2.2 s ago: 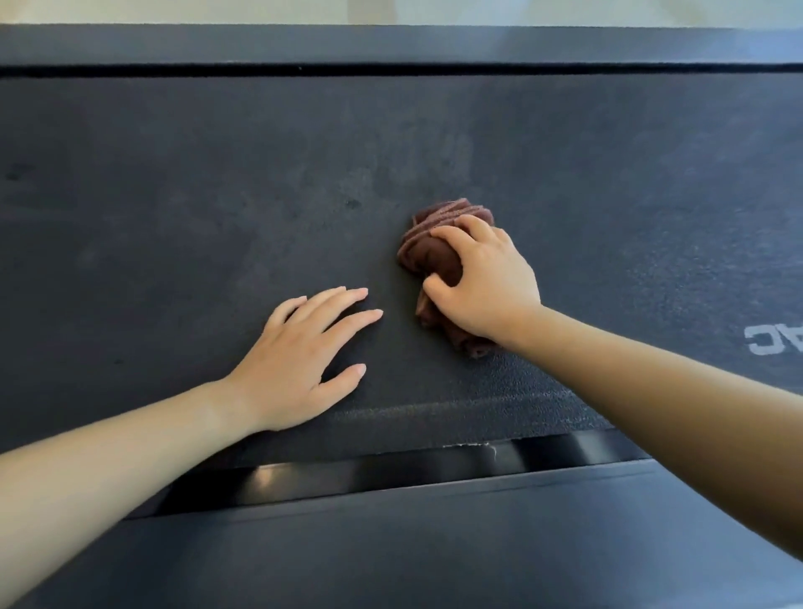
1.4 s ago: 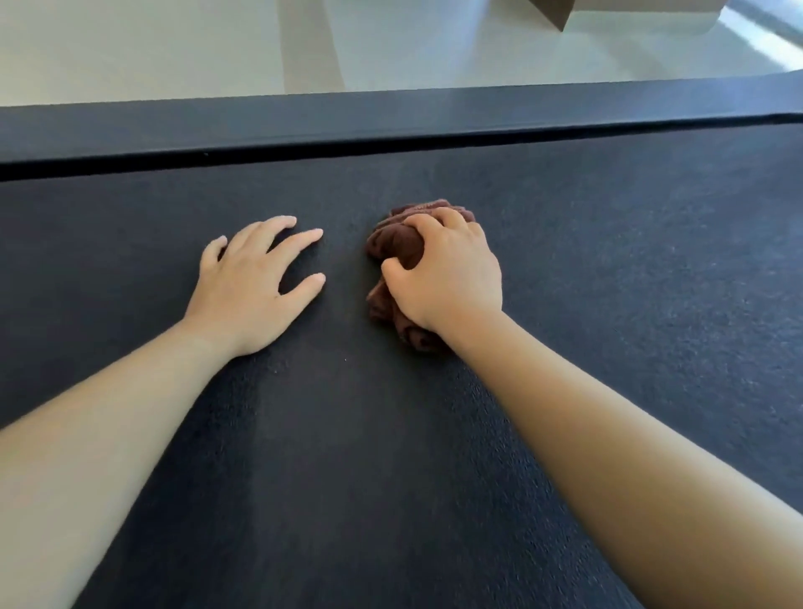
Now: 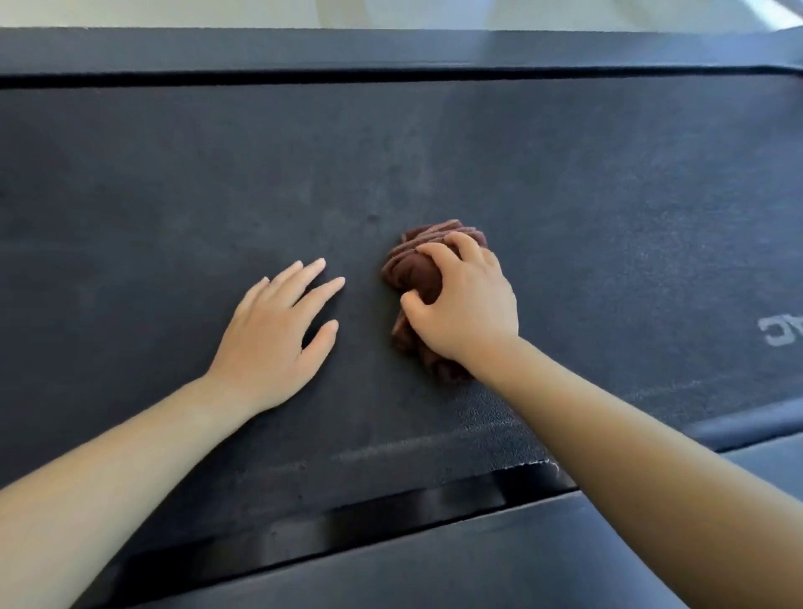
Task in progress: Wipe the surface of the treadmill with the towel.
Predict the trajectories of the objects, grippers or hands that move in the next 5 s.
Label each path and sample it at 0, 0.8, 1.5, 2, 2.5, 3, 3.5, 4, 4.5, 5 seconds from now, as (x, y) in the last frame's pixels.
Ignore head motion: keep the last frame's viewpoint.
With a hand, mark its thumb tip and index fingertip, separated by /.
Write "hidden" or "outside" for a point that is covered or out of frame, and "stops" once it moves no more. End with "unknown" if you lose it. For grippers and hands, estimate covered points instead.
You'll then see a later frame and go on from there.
brown towel: (433, 295) (414, 192) (406, 124) (410, 295) (423, 381) (371, 265) (352, 123) (365, 186) (351, 314) (331, 298)
left hand: (331, 323)/(339, 282) (343, 184)/(354, 153) (338, 144)/(346, 119) (315, 281)/(315, 238) (304, 339)/(302, 290) (299, 281)/(299, 236) (305, 181)/(299, 147) (300, 181)/(292, 150) (268, 310)/(269, 259) (241, 332)/(248, 284)
right hand: (408, 288)/(418, 245) (394, 178)/(406, 153) (388, 111)/(399, 86) (392, 308)/(392, 255) (403, 398)/(395, 334) (346, 263)/(354, 224) (334, 105)/(343, 86) (341, 180)/(350, 148) (318, 310)/(320, 266) (296, 301)/(305, 253)

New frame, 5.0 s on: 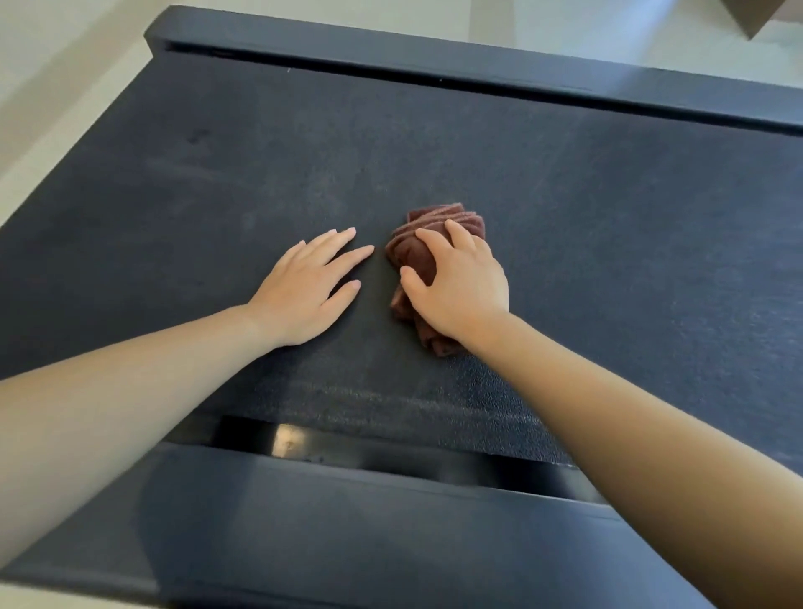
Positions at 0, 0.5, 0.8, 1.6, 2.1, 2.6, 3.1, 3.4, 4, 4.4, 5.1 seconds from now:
brown towel: (433, 272) (408, 339) (415, 272) (422, 136) (417, 112) (406, 172) (336, 271) (337, 208) (369, 109) (345, 160) (261, 226)
left hand: (354, 280)/(368, 244) (334, 293)/(350, 251) (339, 265)/(354, 228) (356, 170)/(363, 139) (359, 170)/(365, 140) (355, 163)/(352, 134) (265, 222)/(284, 189) (281, 175)/(296, 147) (291, 139)/(302, 113) (290, 137)/(298, 112) (175, 218)/(194, 187)
right hand: (405, 265)/(421, 230) (378, 328)/(398, 286) (390, 253)/(409, 226) (404, 115)/(422, 101) (401, 89)/(417, 75) (387, 158)/(407, 138) (312, 258)/(344, 225) (315, 189)/(341, 164) (352, 85)/(374, 77) (324, 144)/(346, 125) (233, 210)/(264, 182)

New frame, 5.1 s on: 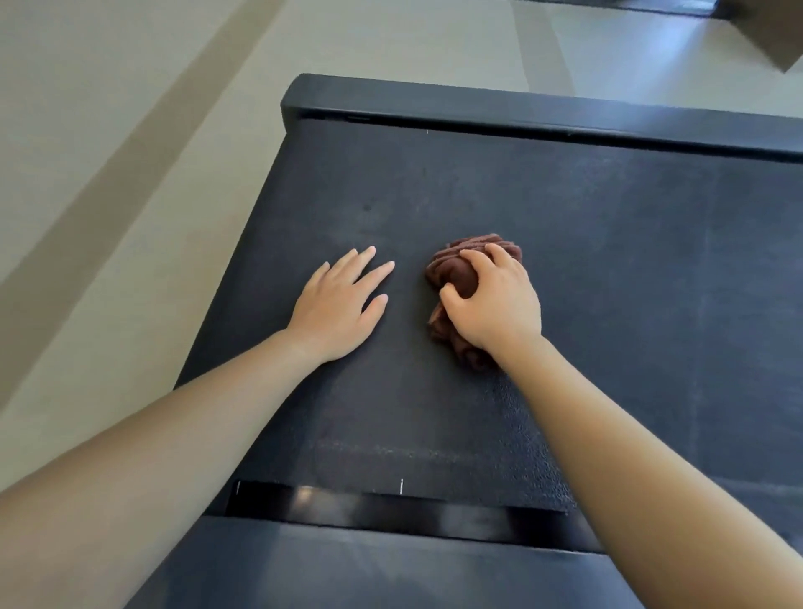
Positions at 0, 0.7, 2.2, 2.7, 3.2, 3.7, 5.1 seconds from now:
brown towel: (467, 295) (467, 226) (422, 161) (428, 254) (424, 348) (375, 406) (363, 205)
left hand: (382, 292)/(390, 258) (411, 202)/(417, 177) (384, 184)/(379, 154) (371, 220)/(364, 189) (339, 309)/(338, 272) (306, 326)/(309, 283) (312, 208)/(315, 175)
right hand: (446, 282)/(461, 251) (453, 206)/(466, 190) (407, 144)/(420, 129) (411, 249)/(419, 220) (406, 350)/(404, 306) (352, 398)/(367, 348) (347, 191)/(362, 173)

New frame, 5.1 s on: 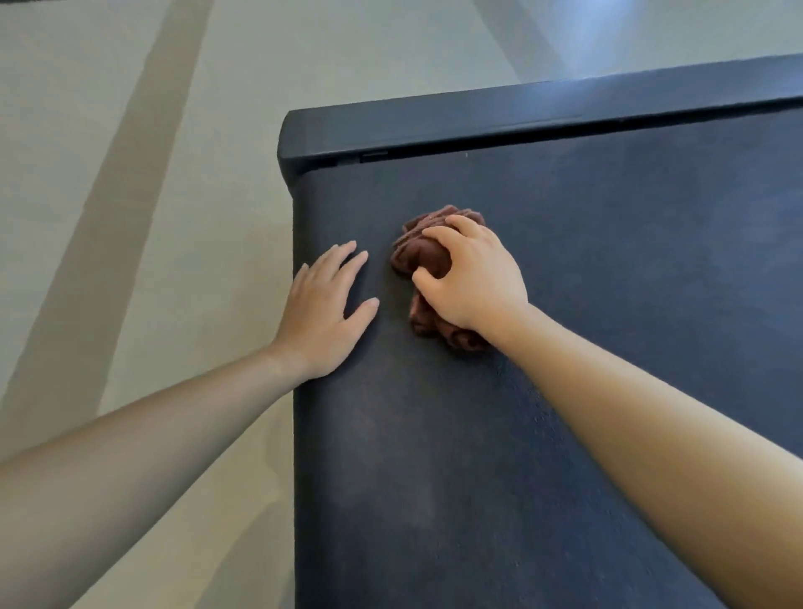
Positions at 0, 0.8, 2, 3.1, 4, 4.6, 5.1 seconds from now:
brown towel: (437, 274) (366, 224) (328, 210) (334, 328) (425, 535) (683, 588) outside
left hand: (376, 294)/(364, 248) (248, 273)/(242, 249) (277, 358)/(267, 324) (250, 299)/(258, 276) (399, 362)/(410, 314) (500, 486)/(516, 418) (694, 512)/(733, 459)
right hand: (417, 263)/(422, 233) (347, 209)/(357, 186) (306, 190)/(328, 175) (310, 316)/(323, 283) (404, 512)/(433, 476) (678, 566)/(708, 543) outside

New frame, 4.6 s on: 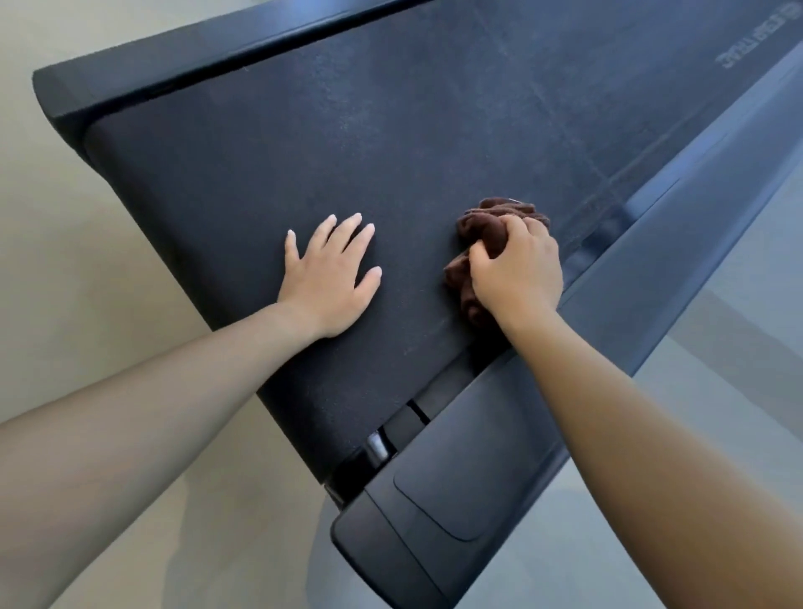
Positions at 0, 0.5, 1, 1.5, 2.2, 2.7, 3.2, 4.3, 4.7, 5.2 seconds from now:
brown towel: (489, 257) (545, 227) (533, 233) (585, 335) hidden outside outside hidden hidden hidden
left hand: (375, 265)/(367, 223) (481, 219)/(489, 184) (484, 208)/(494, 179) (507, 243)/(527, 225) outside unknown
right hand: (479, 242)/(492, 229) (547, 201)/(567, 198) (526, 212)/(545, 203) (604, 304)/(630, 284) unknown

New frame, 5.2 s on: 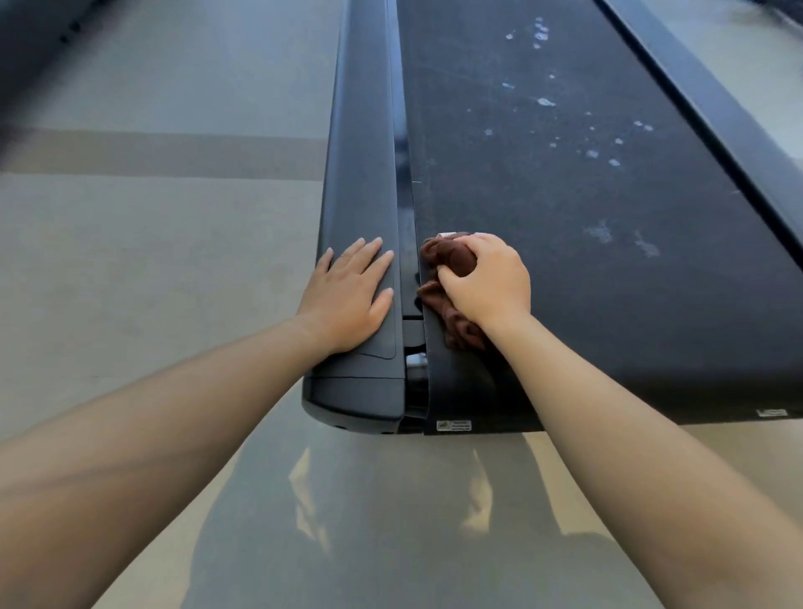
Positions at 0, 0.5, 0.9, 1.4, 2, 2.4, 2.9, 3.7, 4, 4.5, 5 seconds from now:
brown towel: (453, 286) (563, 287) (557, 298) (552, 301) (622, 240) (615, 220) (580, 248) (712, 311) (726, 305) (786, 315) (702, 304)
left hand: (389, 285)/(390, 245) (464, 281)/(467, 242) (489, 280)/(491, 240) (490, 279)/(490, 240) (564, 245)/(559, 212) (570, 247)/(560, 214) (550, 210)/(567, 191) (669, 267)/(699, 252) (672, 273)/(699, 253) (673, 273)/(696, 256) (671, 249)/(703, 244)
right hand: (441, 261)/(441, 244) (564, 261)/(567, 259) (532, 278)/(569, 257) (544, 283)/(550, 264) (626, 216)/(635, 209) (617, 197)/(626, 189) (577, 235)/(597, 228) (744, 295)/(761, 299) (749, 287)/(779, 293) outside (727, 285)/(743, 287)

